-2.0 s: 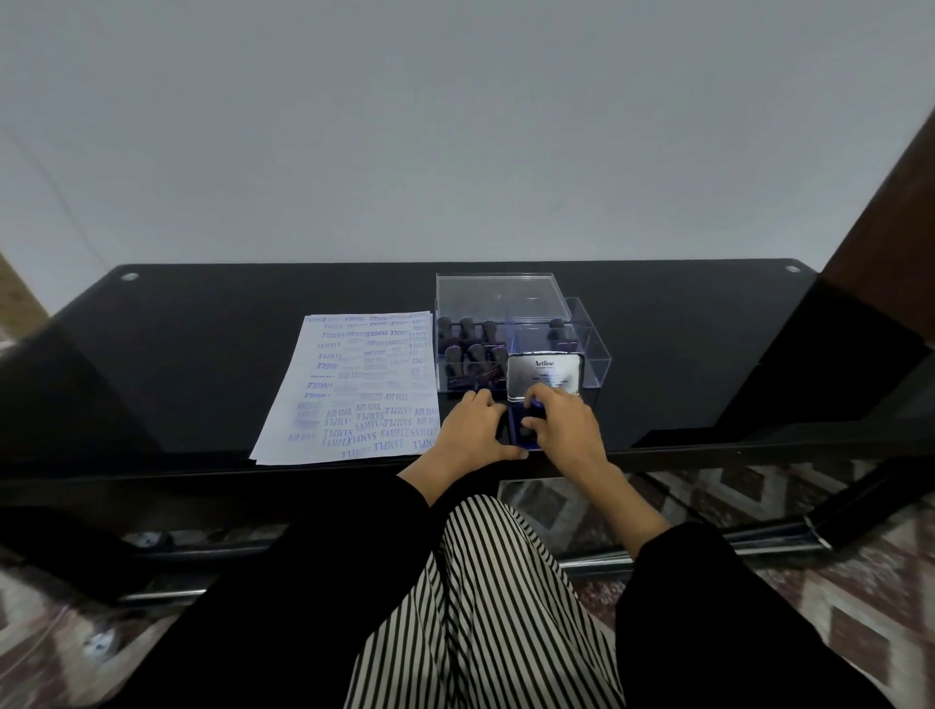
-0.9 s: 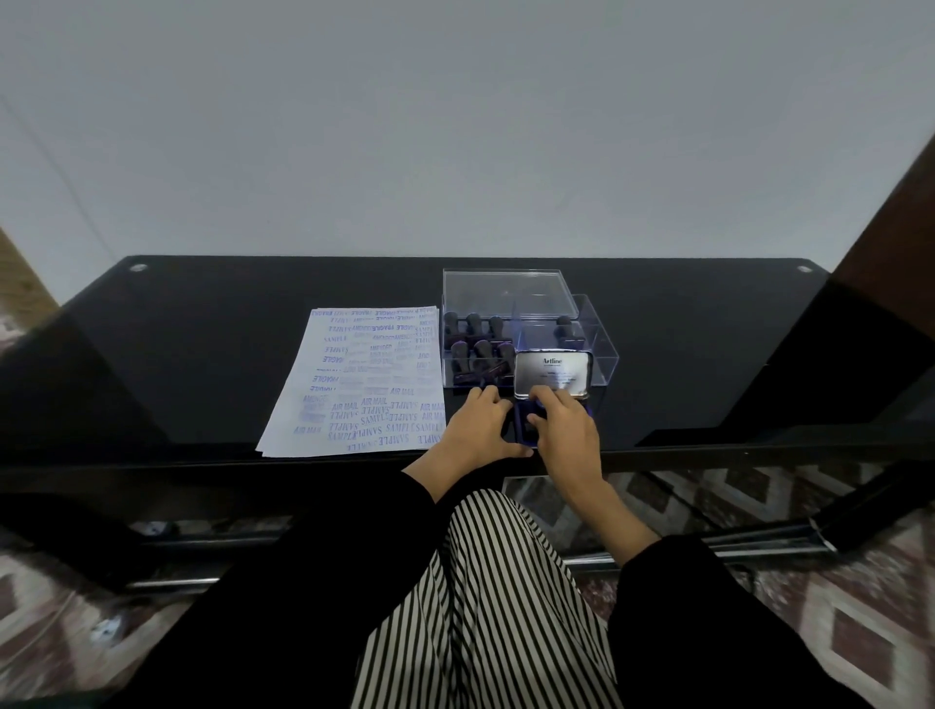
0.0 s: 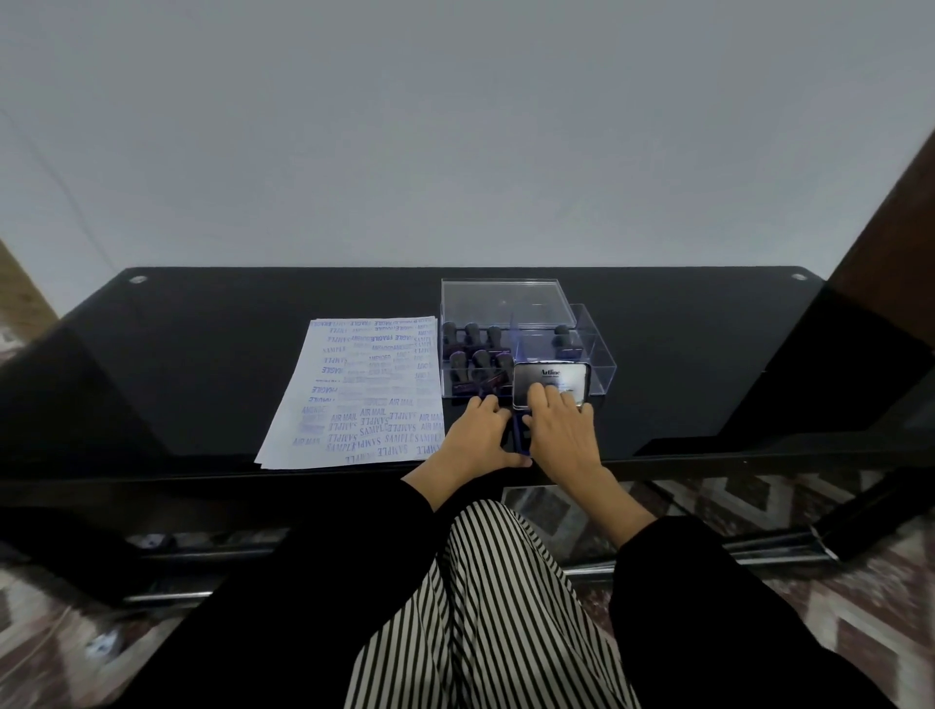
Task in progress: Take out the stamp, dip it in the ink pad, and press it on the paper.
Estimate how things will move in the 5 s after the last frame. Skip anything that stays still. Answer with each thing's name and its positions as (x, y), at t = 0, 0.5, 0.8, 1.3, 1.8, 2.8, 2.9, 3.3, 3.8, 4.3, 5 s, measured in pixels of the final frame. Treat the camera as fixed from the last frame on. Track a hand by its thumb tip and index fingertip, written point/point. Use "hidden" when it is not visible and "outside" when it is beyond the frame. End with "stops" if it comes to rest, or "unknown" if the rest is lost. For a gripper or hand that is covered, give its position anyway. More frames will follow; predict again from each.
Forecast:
black rubber stamp with blue top: (536, 424) (536, 429) (534, 425) (536, 417) (392, 305) (317, 311) (317, 314) (316, 317) (316, 317) (314, 319) (335, 307)
left hand: (534, 459)/(507, 418) (532, 457)/(507, 416) (533, 458)/(507, 418) (500, 433)/(493, 393) (330, 341)/(330, 324) (311, 352)/(305, 333) stops
right hand: (528, 408)/(532, 392) (533, 424)/(534, 415) (528, 409)/(532, 403) (526, 402)/(537, 398) (379, 284)/(392, 290) (298, 296)/(312, 295) (298, 299)/(312, 297) (300, 305)/(312, 303) (302, 307)/(312, 307) (302, 310)/(311, 308) (323, 293)/(331, 293)

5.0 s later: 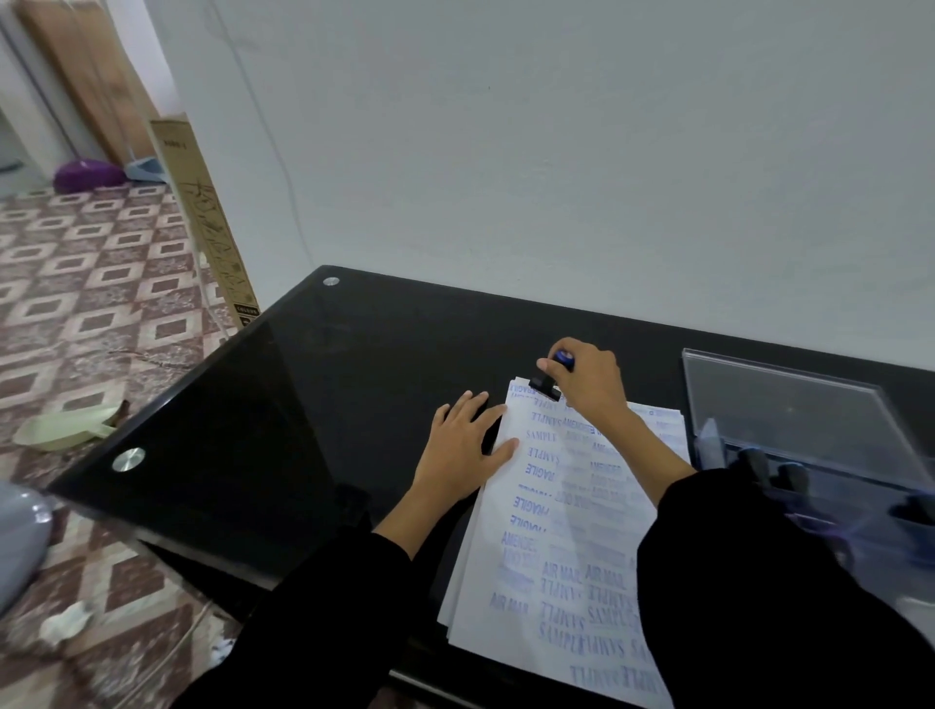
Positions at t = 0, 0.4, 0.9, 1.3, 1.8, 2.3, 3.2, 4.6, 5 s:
black rubber stamp with blue top: (552, 376) (671, 382) outside outside outside outside outside outside outside
left hand: (513, 434)/(503, 400) (516, 431)/(501, 390) (821, 555)/(805, 490) outside outside/(911, 680) outside/(872, 670) outside/(861, 674) outside/(865, 694) outside/(861, 693)
right hand: (542, 355)/(550, 354) (656, 360)/(663, 364) (917, 511)/(924, 521) outside outside outside outside outside outside

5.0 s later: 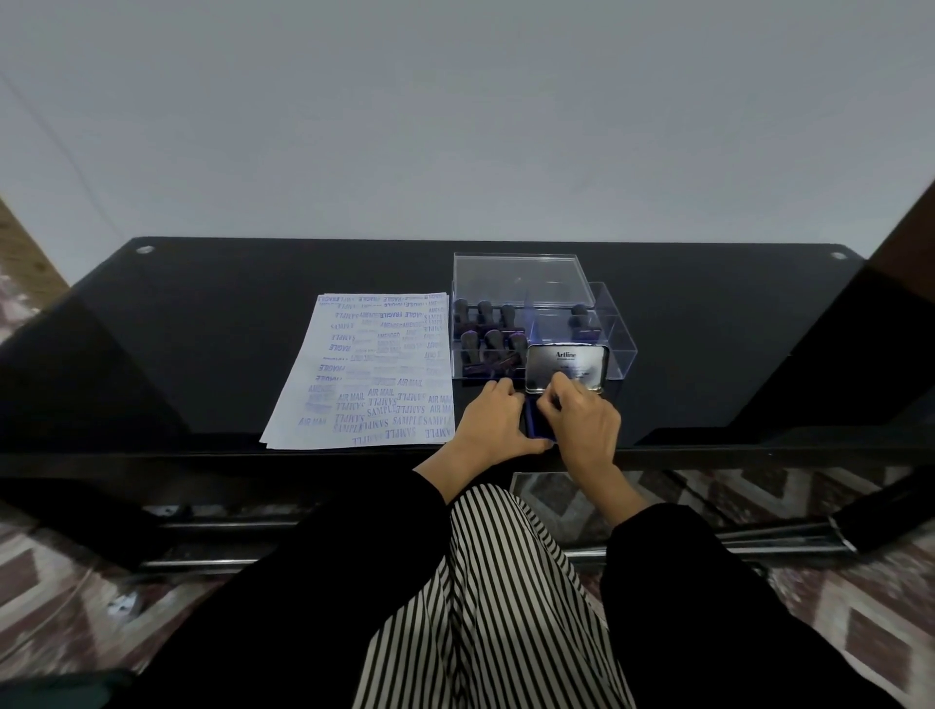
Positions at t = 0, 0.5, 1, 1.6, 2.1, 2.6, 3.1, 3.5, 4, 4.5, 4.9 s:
black rubber stamp with blue top: (549, 408) (548, 405) (550, 404) (440, 304) (329, 288) (320, 293) (320, 299) stops
left hand: (554, 437)/(522, 406) (554, 437)/(522, 401) (553, 440)/(520, 406) (360, 321)/(362, 321) (316, 320)/(301, 303) stops
right hand: (551, 405)/(559, 410) (546, 407)/(557, 406) (548, 411)/(558, 409) (438, 276)/(451, 294) (315, 266)/(327, 274) (304, 271)/(319, 279) (306, 281)/(318, 287) (306, 284)/(316, 290) stops

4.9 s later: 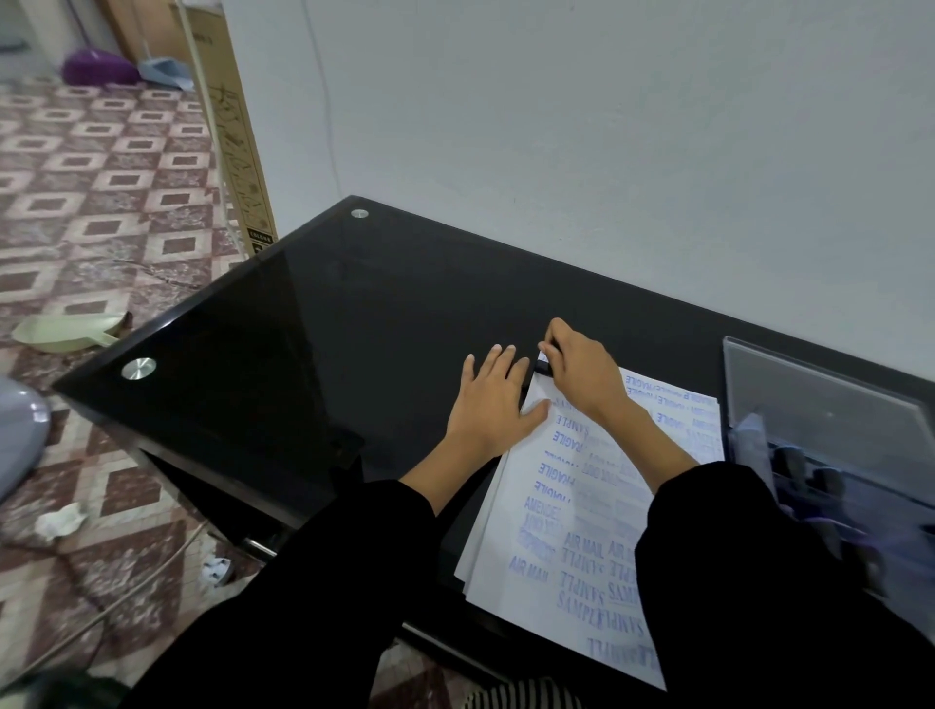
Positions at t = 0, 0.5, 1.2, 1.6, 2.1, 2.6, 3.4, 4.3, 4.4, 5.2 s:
black rubber stamp with blue top: (546, 358) (545, 357) (553, 355) (602, 360) (747, 389) outside outside outside stops
black rubber stamp with blue top: (827, 485) (827, 485) (827, 485) (827, 485) (827, 485) (827, 485) (827, 485) (827, 485) (829, 486) (922, 469)
left hand: (547, 393)/(524, 351) (547, 393)/(524, 352) (548, 394)/(525, 354) (546, 395)/(522, 352) (551, 391)/(533, 350) (875, 475)/(860, 421) outside/(926, 485) (839, 473)/(811, 405) (825, 475)/(798, 406) (843, 481)/(826, 409)
right hand: (543, 338)/(550, 349) (542, 338)/(549, 347) (545, 336)/(552, 345) (595, 335)/(597, 346) (704, 357)/(733, 367) outside (918, 504)/(927, 494) (860, 450)/(857, 441) (842, 457)/(853, 447) outside

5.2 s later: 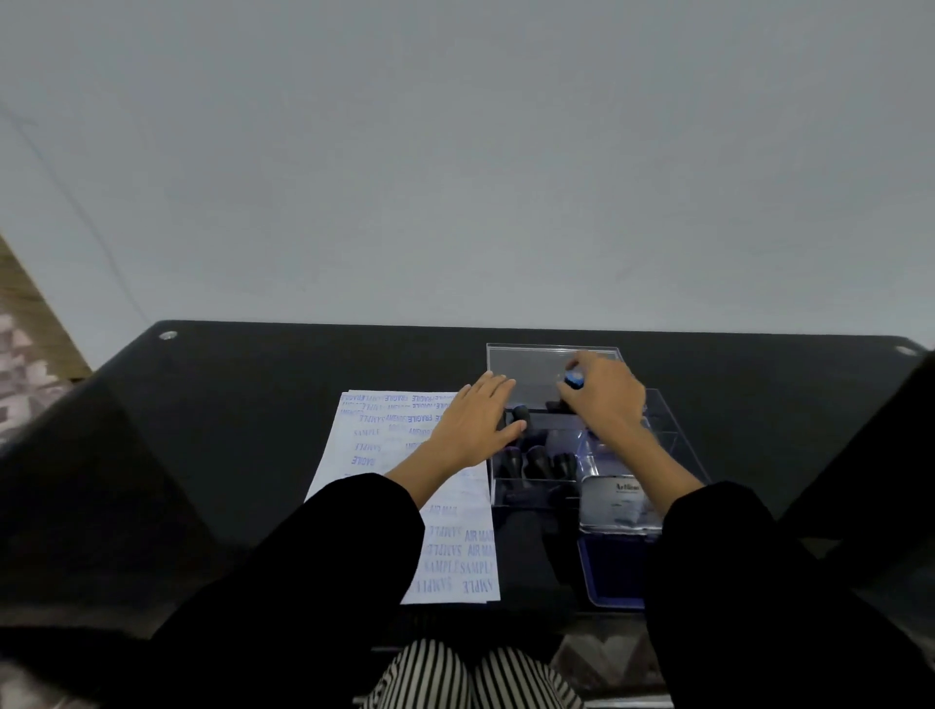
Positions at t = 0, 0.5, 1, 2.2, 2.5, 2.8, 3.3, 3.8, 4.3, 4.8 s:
black rubber stamp with blue top: (570, 392) (621, 491) (624, 552) (610, 543) (613, 560) (614, 554) (613, 566) (611, 559) (613, 546) (617, 535)
left hand: (523, 417)/(511, 375) (571, 521)/(570, 488) (625, 615)/(574, 522) (612, 618)/(570, 520) (610, 611)/(568, 520) (604, 605)/(570, 520) (606, 606)/(567, 523) (605, 606)/(568, 522) (606, 609)/(568, 522) (560, 548)/(546, 503)
right hand: (565, 376)/(572, 365) (613, 479)/(621, 475) (619, 563)/(634, 566) (611, 522)/(618, 544) (612, 530)/(616, 554) (614, 514)/(619, 549) (612, 530)/(618, 559) (615, 518)/(618, 552) (616, 505)/(618, 538) (616, 498)/(616, 529)

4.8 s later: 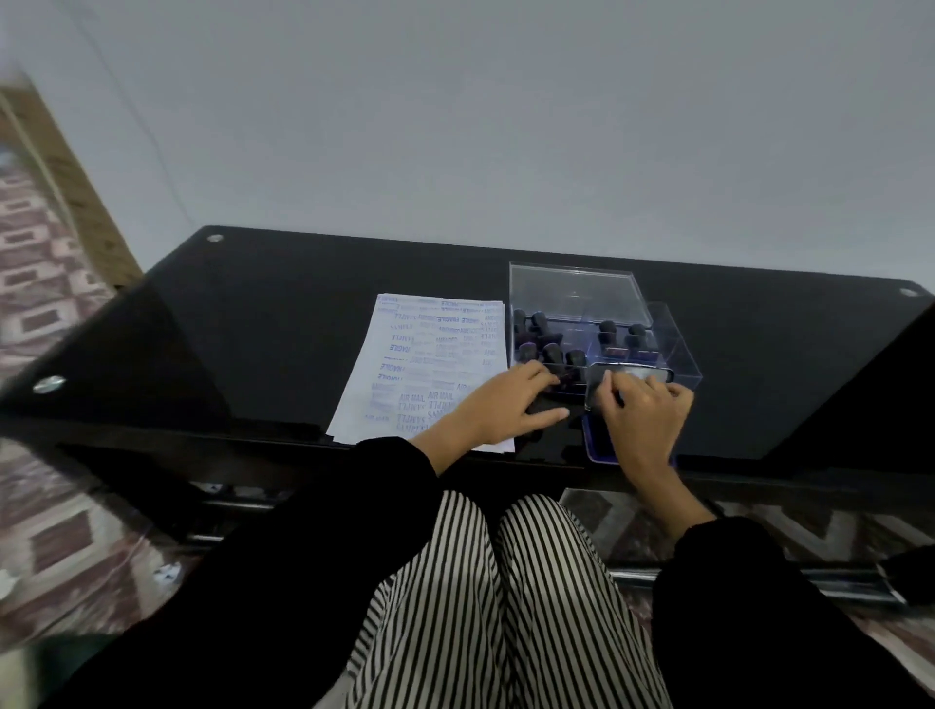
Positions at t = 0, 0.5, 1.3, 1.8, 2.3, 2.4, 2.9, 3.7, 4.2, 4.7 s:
black rubber stamp with blue top: (612, 405) (433, 299) (381, 301) (378, 309) (376, 309) (376, 309) (390, 297) (459, 286) (604, 328) (626, 413)
left hand: (565, 408)/(555, 379) (352, 306)/(349, 294) (364, 318)/(357, 297) (363, 318)/(357, 296) (363, 319)/(358, 296) (364, 320)/(357, 296) (363, 317)/(357, 293) (363, 309)/(367, 301) (546, 345)/(547, 345) (605, 450)/(574, 393)
right hand: (615, 373)/(612, 400) (433, 248)/(439, 285) (367, 267)/(383, 292) (368, 279)/(379, 299) (369, 282)/(380, 302) (368, 284)/(377, 303) (390, 262)/(397, 284) (464, 250)/(465, 259) (610, 296)/(610, 305) (620, 397)/(623, 402)

